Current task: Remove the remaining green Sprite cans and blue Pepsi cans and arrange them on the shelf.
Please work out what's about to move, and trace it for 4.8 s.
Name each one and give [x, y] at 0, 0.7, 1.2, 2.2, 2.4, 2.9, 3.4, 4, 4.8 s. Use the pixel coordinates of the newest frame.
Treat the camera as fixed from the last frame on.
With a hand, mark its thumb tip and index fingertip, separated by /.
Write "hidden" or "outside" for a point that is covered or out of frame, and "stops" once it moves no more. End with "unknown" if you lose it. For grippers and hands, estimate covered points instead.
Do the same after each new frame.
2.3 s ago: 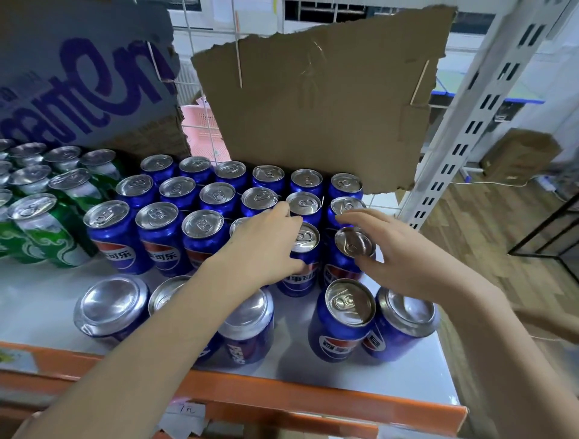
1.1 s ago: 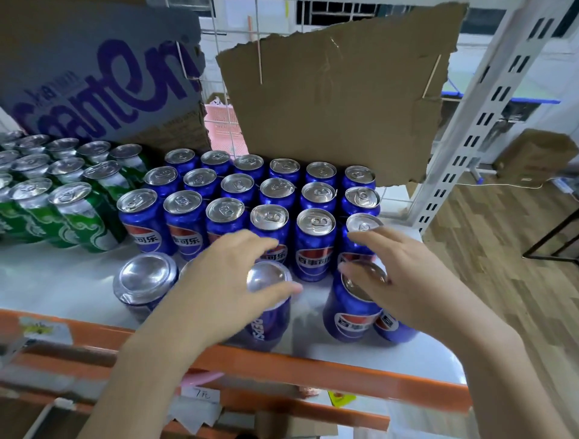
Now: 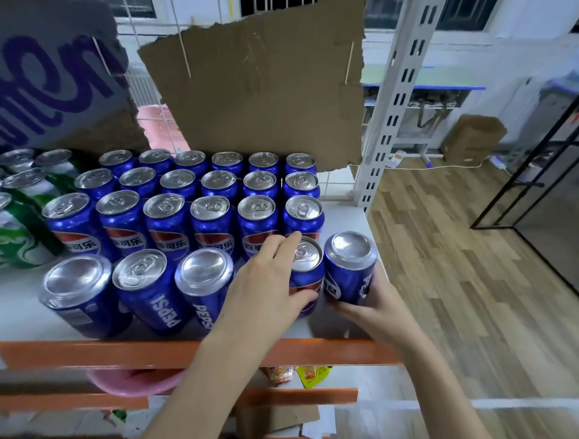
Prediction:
blue Pepsi can: [349, 267] [368, 271] [347, 274] [306, 264] [309, 264] [318, 262] stops
blue Pepsi can: [304, 274] [300, 270] [291, 269] [259, 264] [261, 263] [255, 256] stops
blue Pepsi can: [208, 290] [208, 290] [208, 290] [208, 290] [208, 290] [208, 290] [209, 286] [140, 273] [151, 275]
blue Pepsi can: [151, 291] [151, 291] [151, 291] [151, 291] [151, 291] [151, 291] [150, 289] [85, 264] [99, 266]
left hand: [322, 283]/[304, 216] [317, 279]/[300, 209] [306, 271]/[295, 210] [262, 266]/[268, 206] [262, 265]/[271, 204] [136, 294]/[158, 230] [135, 326]/[143, 267] [82, 279]/[84, 235] [82, 289]/[106, 249]
right hand: [325, 307]/[344, 259] [341, 274]/[367, 227] [336, 291]/[353, 222] [294, 277]/[315, 214] [296, 281]/[319, 217] [210, 274]/[231, 241] [192, 311]/[210, 255] [131, 290]/[153, 226] [140, 294]/[176, 235]

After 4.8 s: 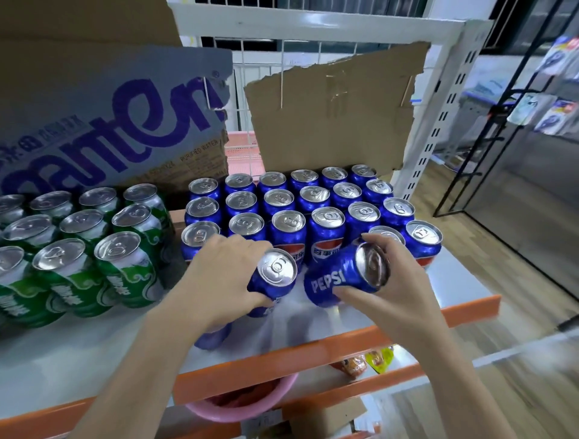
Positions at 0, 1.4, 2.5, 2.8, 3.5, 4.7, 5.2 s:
blue Pepsi can: [346, 274] [335, 276] [343, 268] [343, 270] [338, 266] stops
blue Pepsi can: [271, 281] [289, 272] [302, 274] [300, 273] [296, 276] stops
blue Pepsi can: [213, 328] [213, 328] [213, 328] [213, 328] [217, 300] [235, 286] [241, 281]
left hand: [277, 301]/[272, 264] [320, 285]/[299, 244] [319, 275]/[313, 228] [300, 287]/[284, 232] [232, 338]/[202, 307] [203, 282]/[235, 247] [246, 285]/[246, 231]
right hand: [335, 294]/[354, 239] [333, 289]/[337, 233] [351, 291]/[341, 239] [340, 289]/[340, 235] [268, 247]/[280, 224] [271, 230]/[275, 208] [272, 229]/[277, 206]

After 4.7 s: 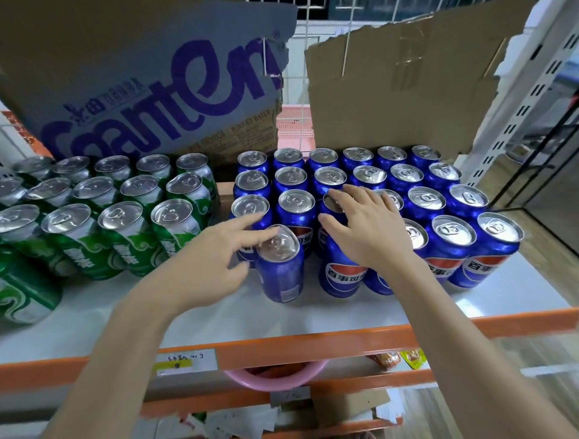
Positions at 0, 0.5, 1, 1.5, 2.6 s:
blue Pepsi can: [280, 263] [287, 259] [285, 264] [299, 262] [308, 258]
left hand: [251, 256]/[286, 224] [294, 264]/[297, 209] [308, 279]/[278, 227] [311, 276]/[293, 219] [346, 288]/[320, 213]
right hand: [322, 209]/[326, 187] [323, 209]/[328, 185] [323, 209]/[327, 186] [361, 223]/[369, 210] [372, 264]/[389, 219]

